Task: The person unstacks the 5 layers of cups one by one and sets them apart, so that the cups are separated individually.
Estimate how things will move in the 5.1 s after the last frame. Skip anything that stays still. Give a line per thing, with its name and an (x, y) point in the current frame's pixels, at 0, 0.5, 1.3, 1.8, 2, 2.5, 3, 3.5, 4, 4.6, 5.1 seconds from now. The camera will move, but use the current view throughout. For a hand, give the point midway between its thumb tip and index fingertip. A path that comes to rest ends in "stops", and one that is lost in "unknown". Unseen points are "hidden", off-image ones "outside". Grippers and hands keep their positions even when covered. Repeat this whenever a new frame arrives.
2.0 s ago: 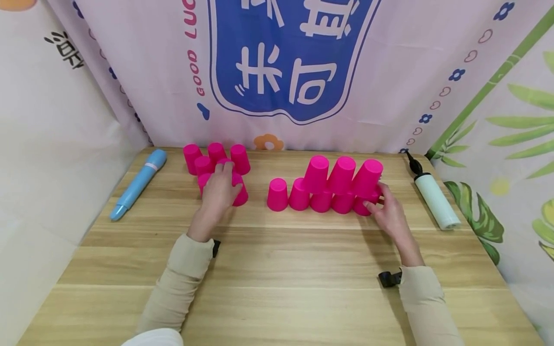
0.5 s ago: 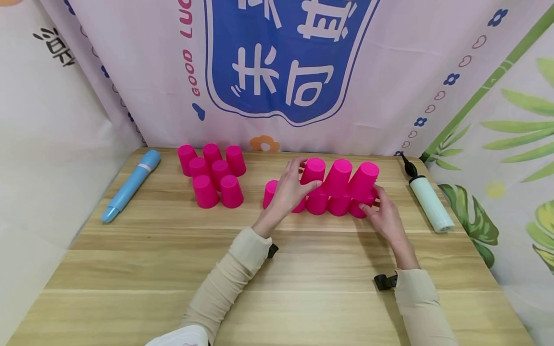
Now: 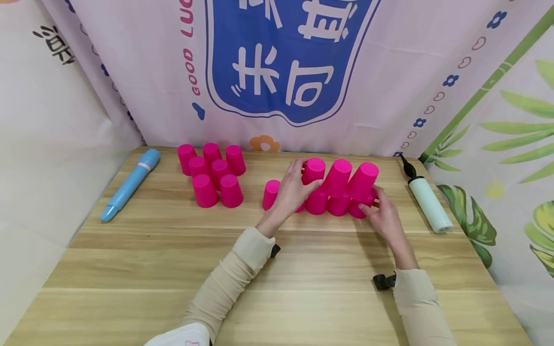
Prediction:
pink plastic cup: (313, 174) (302, 172) (219, 177) (217, 204) (217, 207) (215, 209) stops
left hand: (308, 170) (295, 168) (213, 174) (210, 198) (209, 198) (202, 195) (261, 188) (301, 173) (312, 173) (327, 173) (329, 172)

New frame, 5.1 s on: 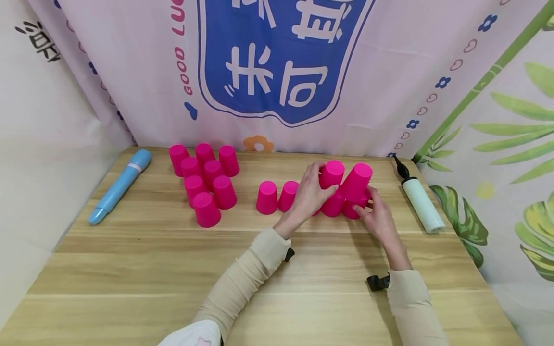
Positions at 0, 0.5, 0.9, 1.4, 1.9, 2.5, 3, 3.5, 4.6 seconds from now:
pink plastic cup: (332, 176) (290, 172) (217, 168) (157, 169) (165, 184) (168, 188) (172, 191) stops
left hand: (323, 173) (284, 170) (211, 164) (150, 162) (154, 175) (157, 182) (157, 158) (260, 163) (357, 162)

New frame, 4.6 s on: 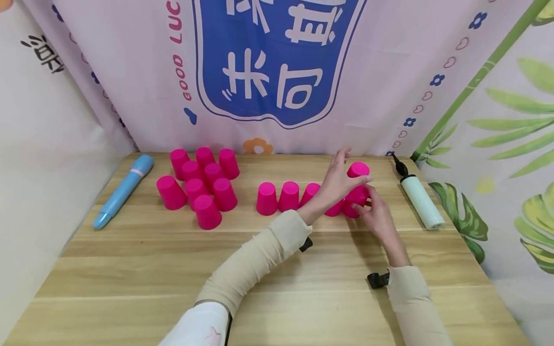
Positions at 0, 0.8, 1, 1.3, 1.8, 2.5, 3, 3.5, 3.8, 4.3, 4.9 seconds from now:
pink plastic cup: (357, 175) (355, 179) (338, 188) (302, 199) (190, 177) (164, 196) (166, 198) (173, 203) (172, 203) (169, 199) (169, 199)
left hand: (353, 161) (351, 175) (336, 184) (301, 196) (192, 175) (158, 187) (160, 186) (167, 191) (167, 193) (157, 182) (195, 179)

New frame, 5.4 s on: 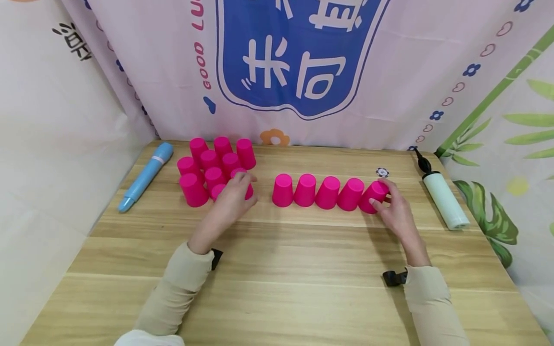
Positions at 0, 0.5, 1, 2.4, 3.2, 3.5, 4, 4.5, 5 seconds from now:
pink plastic cup: (282, 190) (282, 190) (285, 190) (188, 194) (198, 204) (198, 203) stops
left hand: (250, 189) (263, 195) (280, 184) (182, 182) (188, 187) (189, 187) (197, 183) (251, 188) (287, 177)

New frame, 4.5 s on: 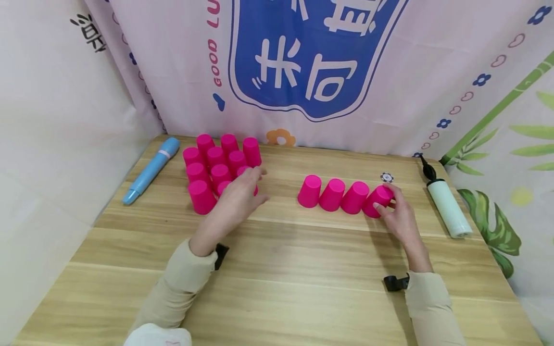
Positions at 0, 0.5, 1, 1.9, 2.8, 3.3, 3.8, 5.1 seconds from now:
pink plastic cup: (309, 191) (309, 191) (312, 190) (290, 196) (258, 192) (255, 197) (254, 200) hidden
left hand: (260, 186) (294, 177) (305, 185) (286, 188) (253, 185) (250, 187) (250, 191) (270, 188)

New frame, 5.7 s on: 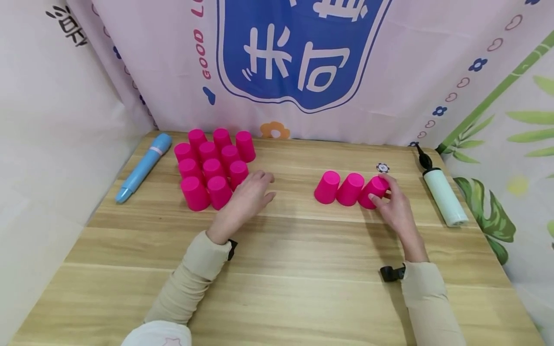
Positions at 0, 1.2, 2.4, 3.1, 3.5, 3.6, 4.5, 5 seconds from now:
pink plastic cup: (326, 187) (331, 186) (260, 169) (257, 165) (257, 166) (258, 165) (251, 163) (251, 163)
left hand: (267, 188) (325, 186) (252, 159) (248, 155) (248, 155) (249, 153) (348, 186) (347, 186)

